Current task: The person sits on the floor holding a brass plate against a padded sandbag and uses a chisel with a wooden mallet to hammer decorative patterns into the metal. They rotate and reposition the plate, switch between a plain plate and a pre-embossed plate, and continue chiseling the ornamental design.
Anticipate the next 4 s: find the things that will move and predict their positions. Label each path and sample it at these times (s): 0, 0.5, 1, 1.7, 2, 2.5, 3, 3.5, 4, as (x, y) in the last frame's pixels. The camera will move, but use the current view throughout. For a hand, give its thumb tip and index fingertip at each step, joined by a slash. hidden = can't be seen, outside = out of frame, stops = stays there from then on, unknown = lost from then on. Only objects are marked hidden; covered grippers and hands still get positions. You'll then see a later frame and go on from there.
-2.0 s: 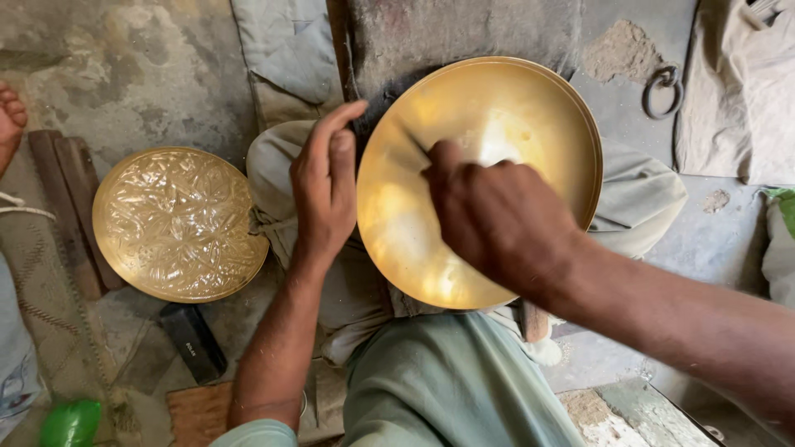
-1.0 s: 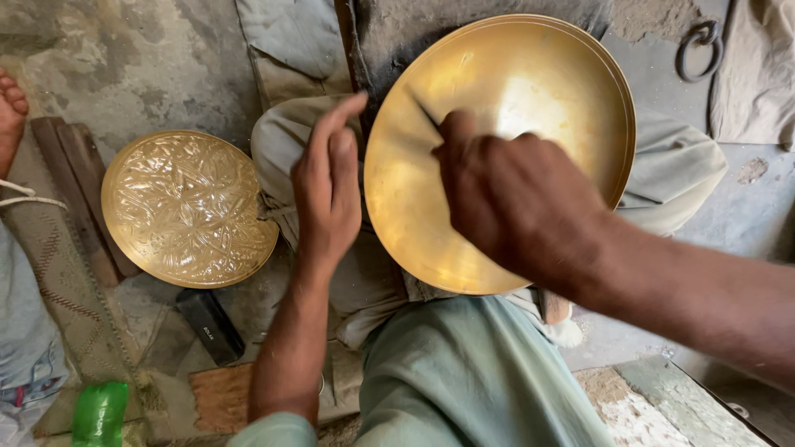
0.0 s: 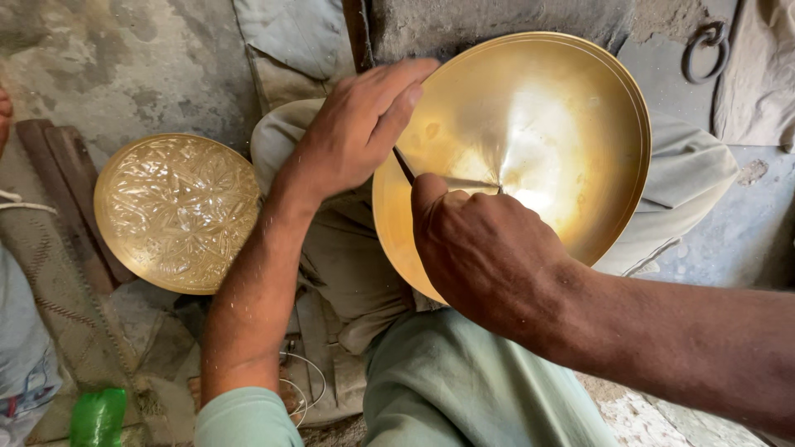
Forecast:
plain brass plate: (512, 169) (510, 168) (515, 165) (513, 170) (516, 169) (513, 167) (519, 161) (529, 162) (529, 162)
dark metal divider compass: (420, 189) (467, 129) (430, 166) (459, 130) (435, 167) (448, 172) (430, 203) (500, 229) (463, 195)
left hand: (416, 93)/(432, 61) (388, 239)/(377, 203) (391, 128)/(404, 98) (396, 238)/(390, 204) (378, 189)/(388, 161) (353, 152)/(370, 122) (378, 166)/(383, 139) (447, 228)/(478, 199) (427, 242)/(426, 215)
right hand: (449, 216)/(461, 216) (482, 176)/(500, 171) (455, 209)/(466, 205) (468, 173)/(481, 169) (471, 210)/(475, 199) (470, 205)/(484, 202) (466, 238)/(472, 229) (499, 241)/(534, 210) (447, 201)/(494, 192)

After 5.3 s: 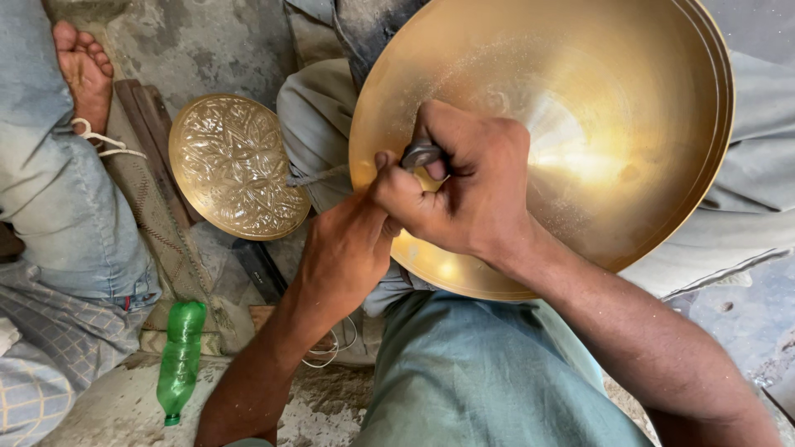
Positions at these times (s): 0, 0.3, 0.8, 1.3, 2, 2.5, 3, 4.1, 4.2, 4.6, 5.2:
plain brass plate: (540, 137) (540, 137) (540, 137) (540, 137) (540, 137) (540, 137) (540, 137) (540, 137) (526, 138) (521, 142) (520, 143)
dark metal divider compass: (415, 160) (403, 180) (400, 178) (397, 189) (404, 167) (405, 158) (405, 159) (525, 198) (527, 189) (475, 88) (444, 114)
left hand: (409, 213)/(399, 171) (402, 238)/(396, 202) (406, 244)/(400, 195) (399, 254)/(399, 208) (395, 226)/(383, 188) (393, 223)/(377, 187) (393, 226)/(378, 187) (360, 146)/(336, 111) (374, 154)/(349, 116) (377, 154)/(362, 115) (387, 156)/(369, 110)
right hand: (387, 159)/(441, 169) (368, 176)/(428, 182) (367, 176)/(426, 180) (364, 185)/(429, 189) (362, 175)/(424, 169) (363, 158)/(426, 158) (367, 156)/(430, 163) (544, 242)/(547, 210) (549, 236)/(563, 198) (457, 98)/(520, 148) (433, 129)/(489, 160)

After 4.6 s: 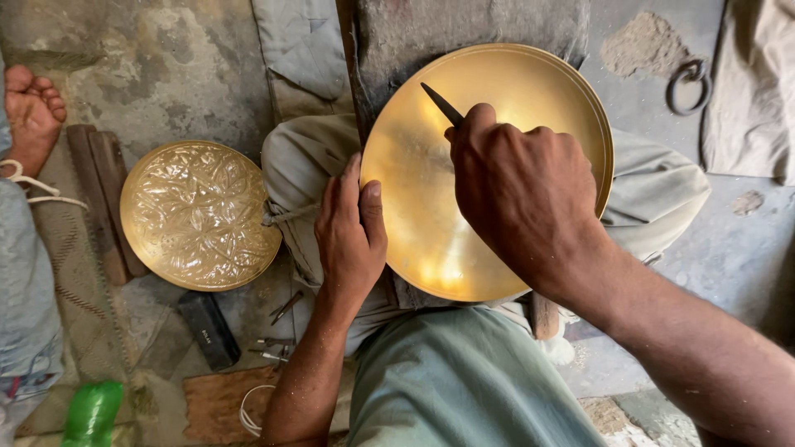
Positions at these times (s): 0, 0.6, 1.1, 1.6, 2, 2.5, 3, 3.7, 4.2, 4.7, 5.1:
dark metal divider compass: (465, 127) (439, 147) (465, 131) (490, 111) (493, 112) (493, 114) (489, 109) (430, 154) (474, 120) (426, 163) (464, 130)
left hand: (375, 184)/(359, 155) (380, 187)/(366, 151) (397, 155)/(356, 110) (456, 154)/(446, 93) (466, 150)/(439, 82) (470, 150)/(442, 83) (461, 163)/(444, 120) (381, 147)/(378, 125) (374, 231)/(367, 200) (381, 125)/(394, 97) (366, 223)/(363, 192)
right hand: (452, 133)/(497, 167) (432, 157)/(473, 179) (452, 135)/(492, 159) (472, 116)/(517, 147) (478, 119)/(519, 149) (478, 123)/(517, 152) (475, 114)/(509, 154) (417, 174)/(453, 199) (461, 130)/(494, 165) (411, 181)/(453, 204) (458, 140)/(491, 172)

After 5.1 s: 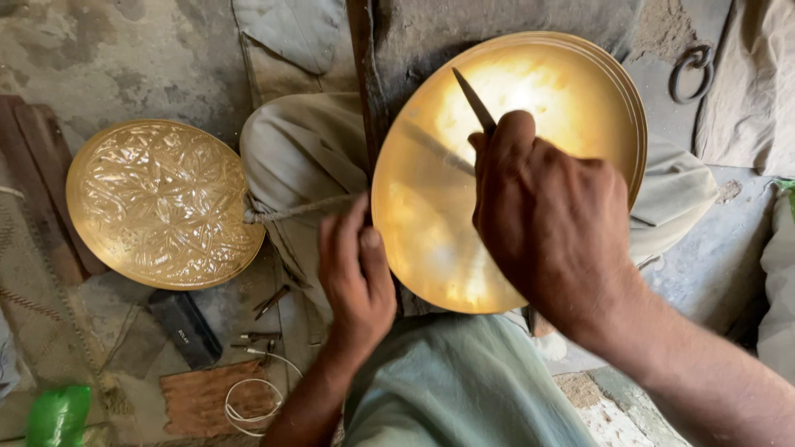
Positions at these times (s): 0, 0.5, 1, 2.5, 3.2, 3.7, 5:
dark metal divider compass: (492, 130) (435, 181) (502, 129) (463, 167) (484, 144) (463, 170) (455, 179)
left hand: (372, 230)/(367, 193) (388, 121)/(399, 94) (353, 236)/(344, 197) (378, 228)/(371, 196) (335, 192)/(337, 159) (381, 230)/(375, 193) (390, 188)/(383, 150)
right hand: (485, 142)/(519, 180) (432, 205)/(474, 232) (491, 138)/(532, 175) (444, 181)/(482, 206) (477, 163)/(514, 193) (446, 184)/(484, 207) (442, 201)/(477, 222)

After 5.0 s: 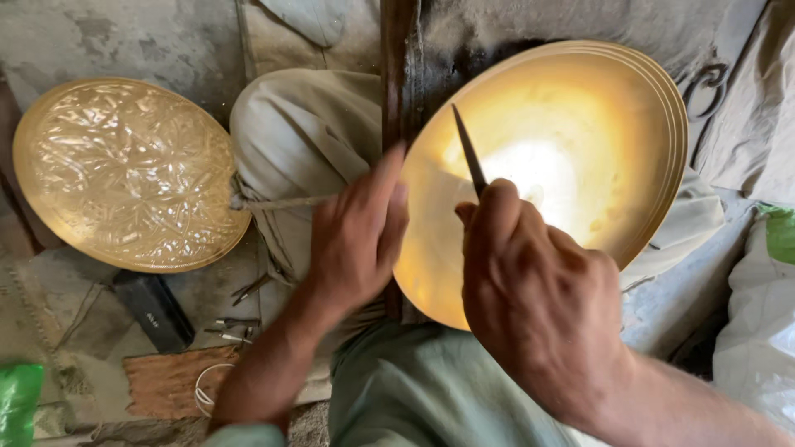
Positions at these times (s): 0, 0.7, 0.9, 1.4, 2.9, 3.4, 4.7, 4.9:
dark metal divider compass: (483, 194) (526, 158) (475, 195) (546, 180) (556, 179) (582, 151) (584, 149) (571, 147)
left hand: (404, 191)/(400, 147) (398, 275)/(390, 236) (389, 225)/(385, 185) (430, 194)/(421, 148) (500, 225)/(497, 154) (554, 227)/(547, 98) (553, 217)/(541, 101) (552, 228)/(538, 104)
right hand: (466, 217)/(502, 245) (513, 176)/(545, 215) (451, 215)/(495, 239) (544, 192)/(569, 217) (552, 183)/(567, 192) (624, 171)/(594, 135) (625, 150)/(584, 143) (624, 157)/(577, 156)

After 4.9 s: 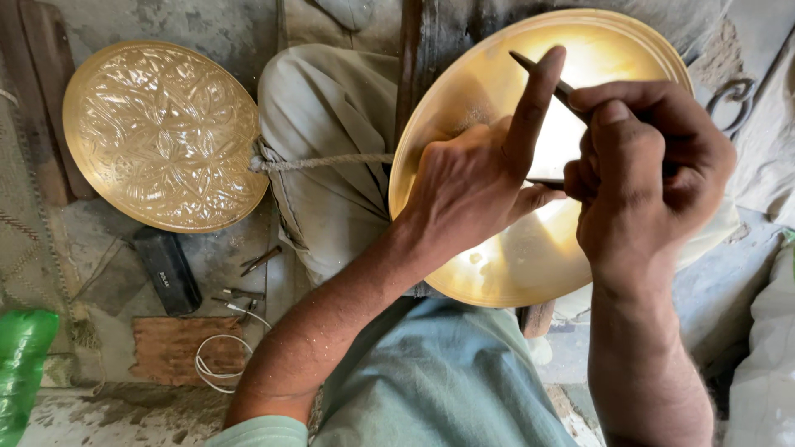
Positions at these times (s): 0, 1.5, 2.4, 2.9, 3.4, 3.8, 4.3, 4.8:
plain brass plate: (543, 158) (543, 158) (536, 168) (535, 172) (545, 178) (537, 174) stops
dark metal divider compass: (578, 106) (577, 110) (627, 190) (558, 79) (511, 122) (473, 147) (497, 110) (488, 120)
left hand: (558, 203)/(546, 56) (553, 197)/(542, 36) (392, 185)/(380, 143) (409, 200)/(392, 151) (416, 193)/(411, 140) (429, 101)/(446, 50) (403, 220)/(399, 180) (463, 66)/(485, 25)
right hand: (628, 108)/(582, 111) (626, 115)/(621, 123) (615, 206)/(637, 191) (553, 87)/(566, 130) (504, 160)/(523, 171) (490, 174)/(504, 179) (487, 151)/(509, 137) (470, 149)/(501, 149)

